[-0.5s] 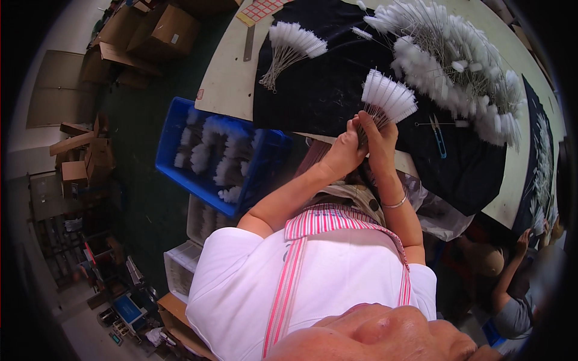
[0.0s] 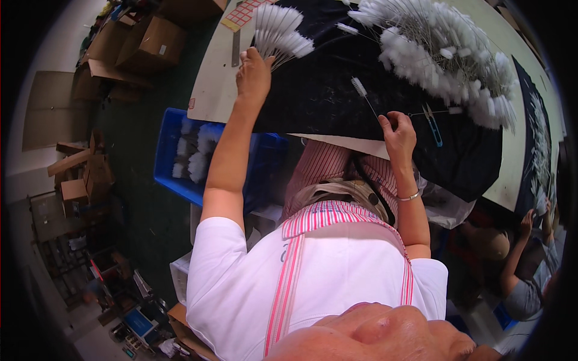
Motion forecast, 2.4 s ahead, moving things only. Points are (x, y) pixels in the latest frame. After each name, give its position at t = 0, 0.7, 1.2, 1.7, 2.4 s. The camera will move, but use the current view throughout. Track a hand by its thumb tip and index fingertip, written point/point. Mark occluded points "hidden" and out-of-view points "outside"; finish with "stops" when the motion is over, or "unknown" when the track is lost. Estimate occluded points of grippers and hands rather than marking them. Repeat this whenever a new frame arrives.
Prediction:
bunch of white wire-handled brushes: (273, 34) (277, 43) (288, 49) stops
single white wire-handled brush: (366, 97) (389, 99) (399, 122) (412, 109) (401, 119)
blue-handled thread snips: (433, 125) (433, 125) (433, 123) (455, 150) (416, 128)
left hand: (271, 57)/(254, 54) (289, 62)/(257, 45) (382, 90)/(381, 88) (389, 87)/(388, 80) (393, 112)/(393, 98)
right hand: (383, 115)/(390, 114) (403, 131)/(405, 129) (434, 128)/(440, 129) (455, 149)/(450, 154) (418, 134)/(423, 123)

